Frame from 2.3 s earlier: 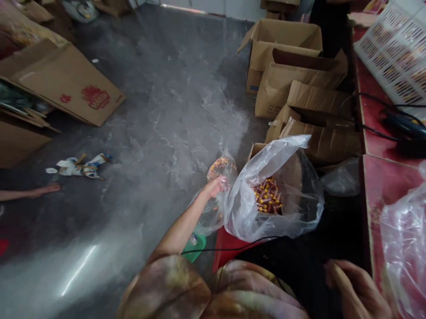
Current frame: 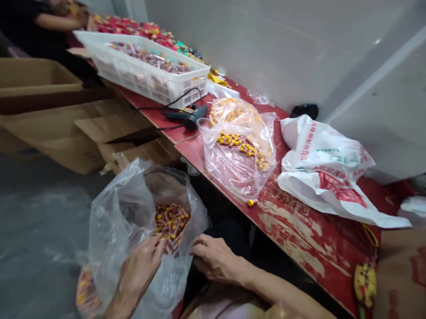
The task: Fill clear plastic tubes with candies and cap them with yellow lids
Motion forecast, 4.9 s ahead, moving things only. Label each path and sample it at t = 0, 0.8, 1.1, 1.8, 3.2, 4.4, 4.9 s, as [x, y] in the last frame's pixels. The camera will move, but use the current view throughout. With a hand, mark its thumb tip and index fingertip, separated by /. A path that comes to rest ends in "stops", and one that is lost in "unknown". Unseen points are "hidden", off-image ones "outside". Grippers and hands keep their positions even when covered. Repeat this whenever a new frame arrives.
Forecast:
clear candy tube with yellow cap: [252, 203] [260, 197] [268, 200] [290, 216] [285, 214] [284, 215] [286, 211]
large clear plastic box liner bag: [143, 235] [208, 189] stops
left hand: [164, 240]/[166, 238] [256, 197]/[255, 196] [265, 202]/[265, 201] [284, 215]/[279, 212] [279, 217]/[278, 214] [282, 216]/[279, 213] [280, 212]/[278, 210]
right hand: [196, 263]/[189, 258] [308, 237]/[301, 230] [303, 222]/[302, 214] [296, 230]/[290, 219] [285, 225]/[283, 216] [287, 215]/[280, 224] [287, 218]/[282, 220]

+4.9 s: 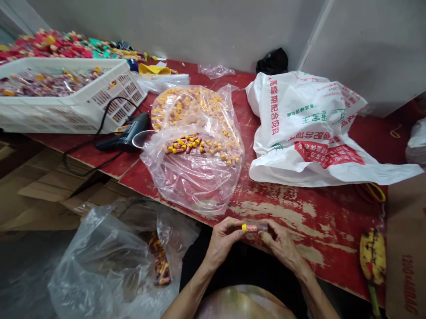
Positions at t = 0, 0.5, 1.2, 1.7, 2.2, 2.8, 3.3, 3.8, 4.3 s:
clear candy tube with yellow cap: [254, 228] [253, 229] [252, 228] [252, 231] [252, 231] [252, 233] [250, 237] [260, 231] [254, 234]
right hand: [260, 231]/[258, 230] [260, 232]/[258, 228] [260, 234]/[256, 225] [263, 228]/[262, 243] [261, 231]/[258, 233] [255, 236]/[254, 234] [258, 230]/[255, 238] [267, 230]/[264, 227] [263, 235]/[258, 230]

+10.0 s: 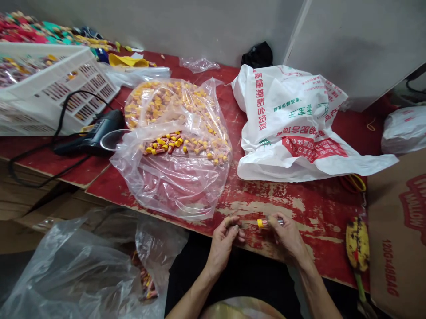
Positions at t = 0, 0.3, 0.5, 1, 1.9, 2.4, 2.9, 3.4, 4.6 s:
clear candy tube with yellow cap: [268, 223] [262, 227] [254, 229] [254, 231] [249, 231] [248, 232] [247, 233] [250, 235] [249, 238]
left hand: [240, 225]/[240, 220] [249, 232]/[249, 231] [249, 232]/[250, 236] [246, 234]/[247, 237] [241, 233]/[240, 225] [242, 235]/[239, 225] [243, 236]/[241, 228] [242, 238]/[240, 229] [241, 241]/[240, 232]
right hand: [266, 215]/[269, 223] [266, 218]/[267, 225] [259, 223]/[258, 227] [257, 234]/[255, 230] [254, 235]/[250, 229] [252, 236]/[248, 231] [251, 235]/[247, 229] [253, 237]/[251, 226] [255, 240]/[253, 223]

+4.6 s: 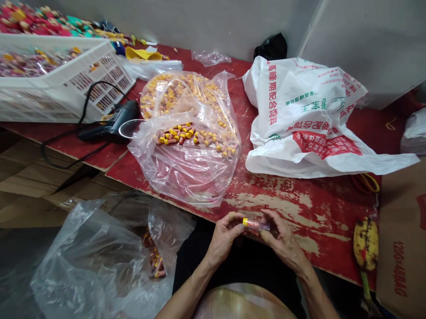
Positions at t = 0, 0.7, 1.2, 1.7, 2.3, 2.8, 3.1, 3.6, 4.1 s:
clear candy tube with yellow cap: [255, 225] [257, 225] [255, 227] [254, 229] [251, 230] [252, 233] [252, 232] [252, 228] [268, 222]
left hand: [248, 227]/[246, 219] [251, 227]/[249, 220] [249, 228]/[247, 222] [249, 231]/[247, 225] [248, 232]/[246, 227] [249, 235]/[247, 228] [248, 234]/[245, 227] [249, 230]/[249, 224] [243, 223]/[244, 218]
right hand: [261, 227]/[259, 213] [262, 231]/[260, 217] [265, 225]/[259, 219] [264, 228]/[261, 220] [258, 233]/[255, 230] [259, 227]/[256, 220] [260, 229]/[256, 222] [254, 226]/[253, 231] [271, 220]/[272, 222]

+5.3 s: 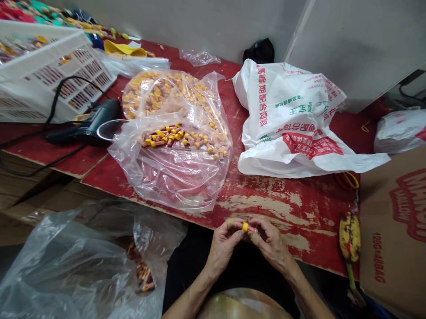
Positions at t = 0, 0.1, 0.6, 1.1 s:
clear candy tube with yellow cap: [250, 229] [251, 230] [256, 226] [261, 222]
right hand: [250, 233]/[247, 226] [254, 231]/[250, 229] [272, 219]/[271, 223] [264, 214]/[262, 223]

